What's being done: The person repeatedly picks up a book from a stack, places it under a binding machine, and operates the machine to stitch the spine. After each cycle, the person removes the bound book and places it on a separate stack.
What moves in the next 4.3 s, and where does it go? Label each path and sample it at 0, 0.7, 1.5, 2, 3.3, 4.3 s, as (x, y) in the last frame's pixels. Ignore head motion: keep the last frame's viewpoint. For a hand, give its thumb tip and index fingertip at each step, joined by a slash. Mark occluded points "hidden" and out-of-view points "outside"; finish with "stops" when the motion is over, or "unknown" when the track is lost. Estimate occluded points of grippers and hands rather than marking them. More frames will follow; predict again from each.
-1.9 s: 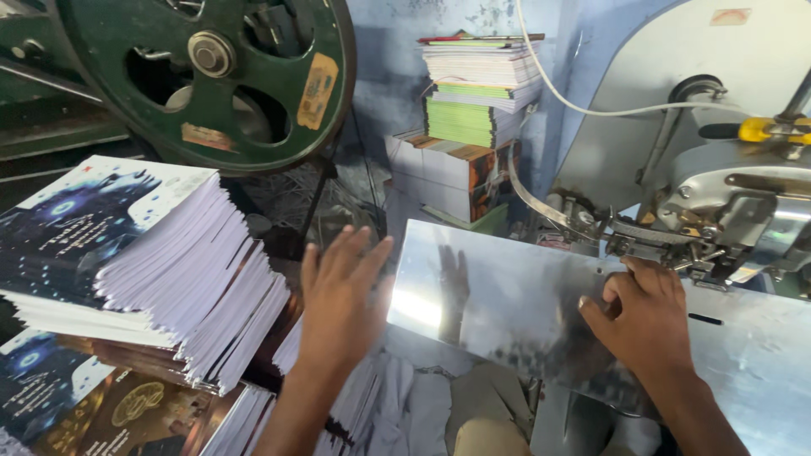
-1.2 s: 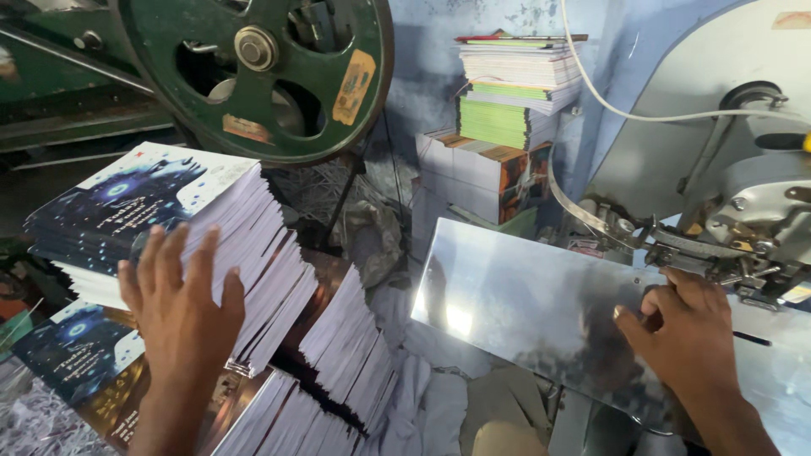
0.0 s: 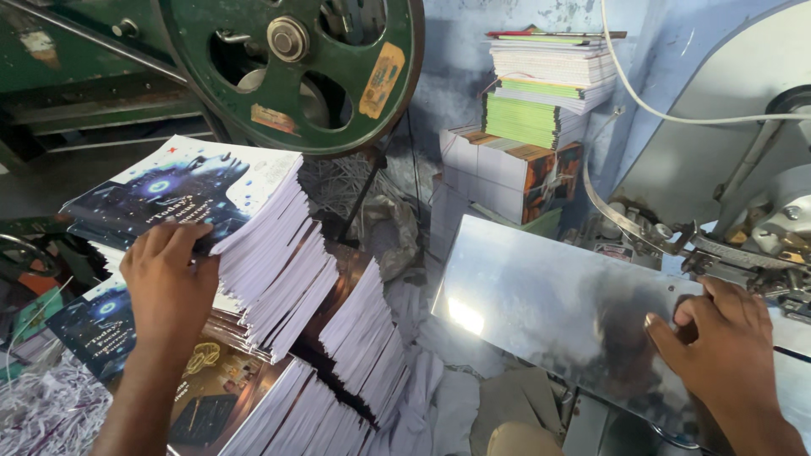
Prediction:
notebook with blue futuristic face cover: (185, 193) (200, 204) (217, 227) (252, 242) (455, 279) (557, 304)
left hand: (211, 254)/(208, 225) (247, 263)/(248, 242) (281, 280)/(287, 259) (324, 301)/(326, 278) (400, 321)/(384, 304) (523, 253)/(530, 208)
right hand: (654, 324)/(687, 325) (637, 322)/(659, 316) (424, 279)/(416, 279) (372, 251)/(352, 265) (531, 312)/(524, 285) (637, 338)/(626, 313)

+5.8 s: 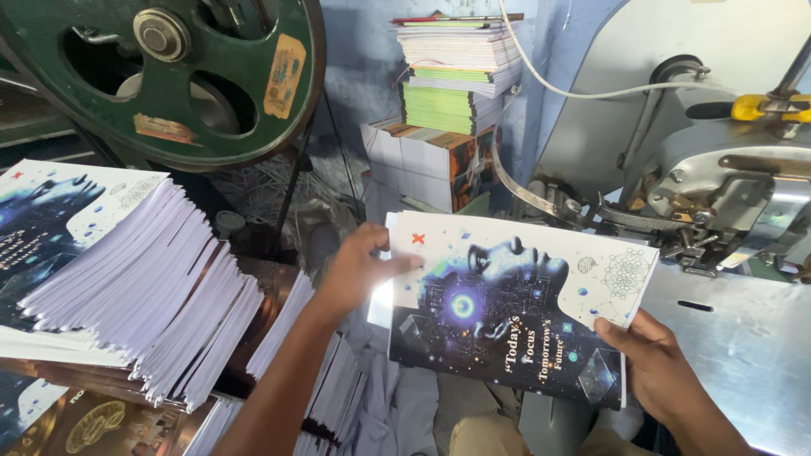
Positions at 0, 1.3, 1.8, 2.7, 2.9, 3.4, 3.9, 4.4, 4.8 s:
notebook with blue futuristic face cover: (513, 308) (476, 322) (424, 283) (375, 252) (383, 252) (398, 244) (402, 245) (420, 268) (437, 286)
left hand: (419, 267)/(413, 250) (378, 319)/(384, 294) (342, 308)/(350, 283) (196, 284)/(282, 279) (287, 274)/(289, 257) (310, 241)/(312, 218) (316, 227)/(322, 209) (357, 219)/(363, 205) (382, 234)/(371, 212)
right hand: (605, 325)/(593, 302) (580, 328)/(562, 328) (562, 345)/(524, 310) (484, 328)/(474, 317) (494, 322)/(476, 297) (494, 301)/(480, 286) (482, 281)/(468, 269) (499, 245)/(492, 247) (508, 254)/(525, 283)

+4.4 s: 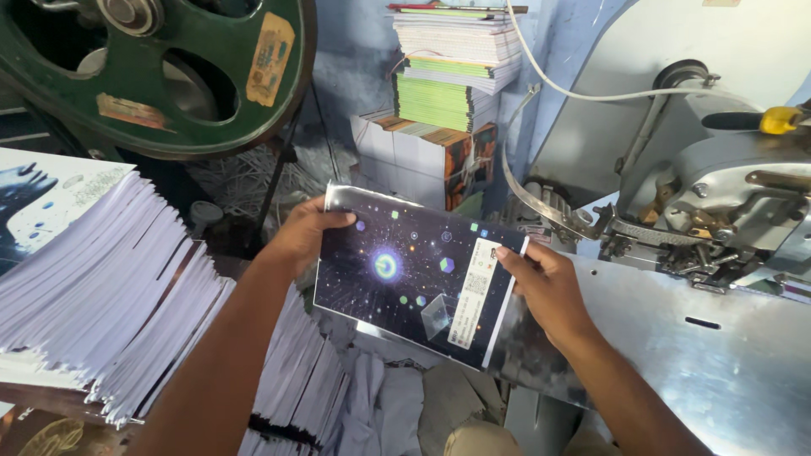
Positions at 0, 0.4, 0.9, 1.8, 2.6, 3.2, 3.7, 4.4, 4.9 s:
notebook with blue futuristic face cover: (418, 275) (436, 294) (448, 301) (512, 314) (566, 335) (593, 341) (608, 346) (609, 347) (611, 352)
left hand: (352, 220)/(359, 205) (377, 235)/(366, 211) (386, 246)/(365, 217) (446, 256)/(429, 212) (493, 274)/(475, 228) (518, 279)/(500, 232) (530, 282)/(513, 233) (543, 288)/(523, 238) (542, 291)/(521, 242)
right hand: (504, 253)/(495, 254) (513, 263)/(529, 293) (525, 267)/(550, 301) (605, 287)/(624, 325) (667, 306)/(687, 348) (699, 318)/(720, 347) (748, 304)/(749, 288) (735, 309)/(734, 296) (734, 313)/(737, 297)

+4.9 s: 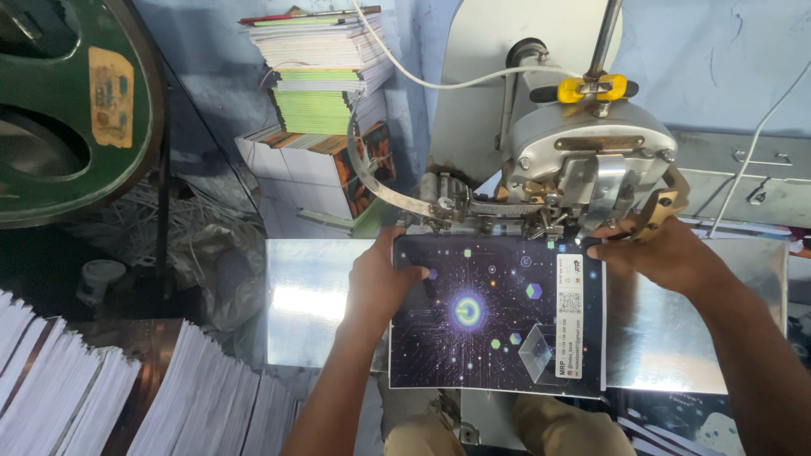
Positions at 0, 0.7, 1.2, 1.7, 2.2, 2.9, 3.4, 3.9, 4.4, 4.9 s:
notebook with blue futuristic face cover: (498, 314) (510, 312) (542, 311) (566, 313) (574, 313) (574, 314) (595, 314) (611, 315) (627, 315) (643, 316)
left hand: (426, 273)/(400, 230) (434, 274)/(417, 243) (465, 274)/(449, 242) (488, 274)/(468, 242) (498, 275)/(478, 242) (499, 276)/(479, 243) (522, 276)/(500, 242) (536, 276)/(515, 242) (524, 278)/(526, 243) (543, 270)/(545, 247)
right hand: (591, 252)/(594, 236) (599, 251)/(599, 238) (594, 258)/(599, 230) (579, 255)/(588, 238) (590, 258)/(592, 237) (590, 257)/(595, 236) (593, 257)/(589, 230) (569, 253)/(587, 240) (581, 250)/(583, 234) (598, 250)/(595, 230)

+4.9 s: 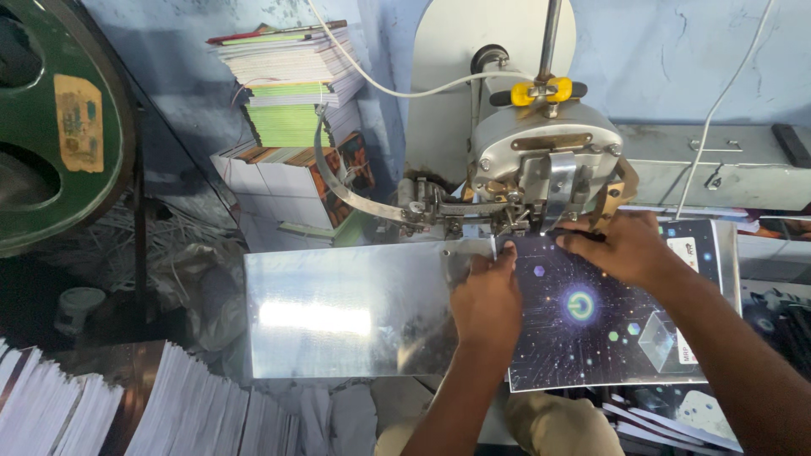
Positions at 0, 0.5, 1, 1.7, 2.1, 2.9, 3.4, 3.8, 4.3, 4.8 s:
notebook with blue futuristic face cover: (608, 305) (617, 305) (622, 306) (622, 307) (627, 306) (648, 309) (657, 310) (678, 302) (720, 294) (766, 275)
left hand: (511, 267)/(512, 246) (519, 268)/(520, 248) (522, 270)/(522, 249) (522, 274)/(522, 248) (525, 274)/(525, 247) (551, 300)/(537, 247) (552, 309)/(527, 252) (571, 307)/(529, 253) (565, 310)/(530, 254) (561, 311)/(530, 256)
right hand: (563, 244)/(561, 226) (572, 243)/(578, 232) (573, 244)/(572, 225) (574, 244)/(568, 229) (578, 247)/(577, 234) (643, 283)/(632, 219) (655, 280)/(642, 229) (678, 262)/(673, 226) (735, 249)/(739, 236) outside

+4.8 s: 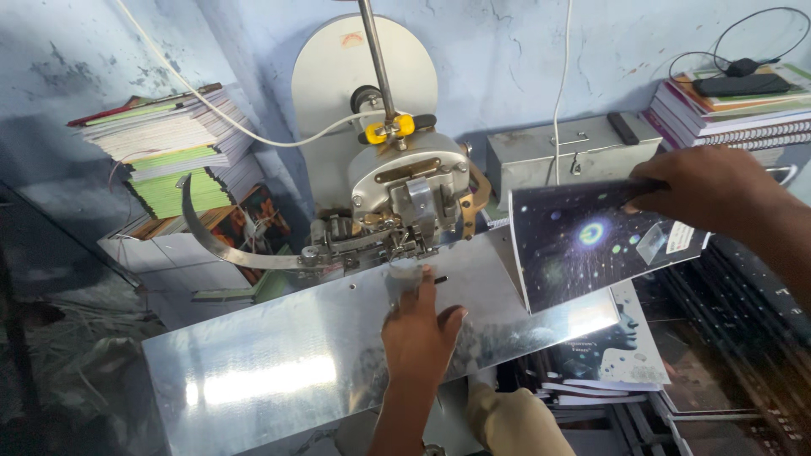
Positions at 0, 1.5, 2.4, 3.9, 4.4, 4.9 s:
notebook with blue futuristic face cover: (611, 241) (611, 234) (598, 240) (591, 252) (595, 260) (625, 259)
left hand: (463, 313)/(426, 270) (463, 319)/(427, 272) (520, 242)/(528, 262) (525, 241)/(537, 264) (526, 243)/(538, 264) (527, 241)/(544, 264)
right hand: (640, 206)/(652, 198) (591, 263)/(562, 220) (549, 276)/(548, 231) (624, 315)/(640, 295) (649, 327)/(631, 320) (672, 333)/(662, 320)

